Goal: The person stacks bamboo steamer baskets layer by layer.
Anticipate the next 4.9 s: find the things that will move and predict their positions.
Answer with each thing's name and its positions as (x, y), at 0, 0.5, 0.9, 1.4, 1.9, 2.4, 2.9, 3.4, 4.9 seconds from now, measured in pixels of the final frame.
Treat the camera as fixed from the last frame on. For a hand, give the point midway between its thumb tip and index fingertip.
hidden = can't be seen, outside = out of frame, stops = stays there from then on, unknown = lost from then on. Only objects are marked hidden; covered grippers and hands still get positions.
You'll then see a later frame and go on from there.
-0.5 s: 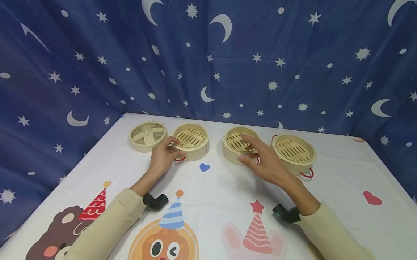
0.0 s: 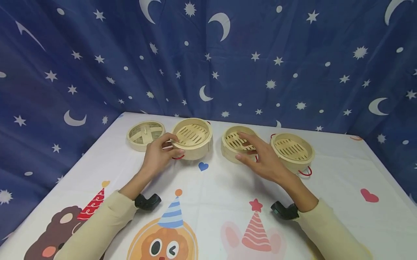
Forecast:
bamboo steamer basket with red handles: (192, 139) (203, 145) (208, 151) (213, 157) (216, 163) (220, 167) (226, 171) (229, 170) (231, 177)
left hand: (181, 147) (187, 153) (191, 158) (193, 162) (195, 166) (199, 167) (204, 168) (209, 171) (213, 178)
right hand: (236, 145) (235, 146) (234, 145) (235, 150) (236, 160) (240, 170) (247, 174) (249, 177) (250, 184)

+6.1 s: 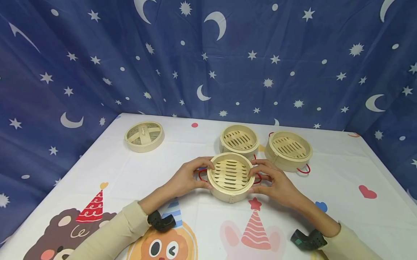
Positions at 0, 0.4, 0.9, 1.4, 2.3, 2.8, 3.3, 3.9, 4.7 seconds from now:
bamboo steamer basket with red handles: (239, 142) (239, 142) (239, 142) (239, 142) (239, 142) (239, 142) (238, 141) (240, 136) (250, 129)
right hand: (249, 184) (249, 184) (248, 184) (253, 170) (249, 151) (247, 151) (247, 151) (250, 146) (260, 139)

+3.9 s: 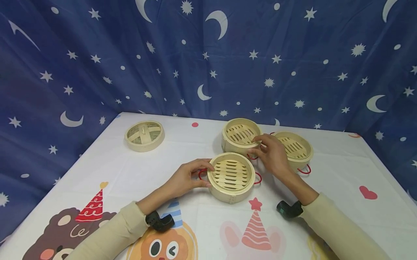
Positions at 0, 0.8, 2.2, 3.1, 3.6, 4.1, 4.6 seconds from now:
bamboo steamer basket with red handles: (231, 177) (231, 177) (231, 181) (231, 188) (231, 191) stops
bamboo steamer basket with red handles: (241, 136) (252, 129) (245, 147) (236, 159) (234, 163) stops
left hand: (212, 178) (212, 178) (212, 173) (211, 167) stops
right hand: (251, 146) (261, 139) (258, 159) (249, 172) (247, 175) stops

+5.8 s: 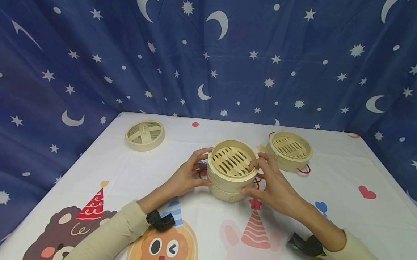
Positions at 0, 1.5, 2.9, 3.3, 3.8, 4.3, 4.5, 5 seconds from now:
right hand: (246, 182) (250, 173) (253, 166) (253, 165) (253, 164) (253, 163) (254, 164) (264, 155)

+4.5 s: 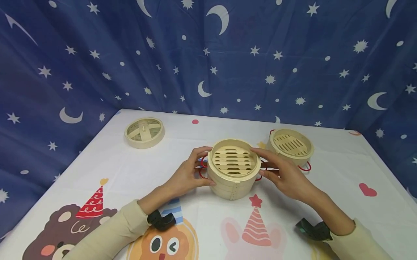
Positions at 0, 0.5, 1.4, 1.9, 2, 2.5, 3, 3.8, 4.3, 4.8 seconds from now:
right hand: (254, 162) (265, 153) (311, 147) (305, 153) (304, 153) (303, 157) (303, 157) (306, 154) (306, 153) (302, 151)

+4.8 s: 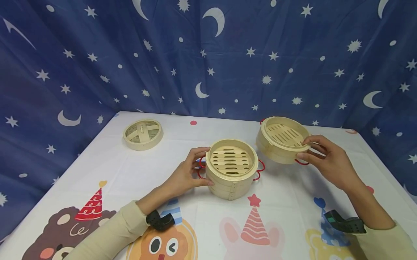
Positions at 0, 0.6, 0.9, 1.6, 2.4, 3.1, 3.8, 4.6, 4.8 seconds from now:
bamboo steamer basket with red handles: (231, 164) (232, 164) (232, 164) (232, 165) (231, 169) (231, 172) (230, 175) (230, 179) (231, 179)
bamboo steamer basket with red handles: (283, 139) (282, 132) (275, 128) (262, 130) (249, 134) (246, 138) (242, 142) (238, 146) (237, 147)
right hand: (299, 150) (300, 143) (293, 139) (281, 140) (269, 143) (265, 147) (262, 150) (257, 155) (256, 157)

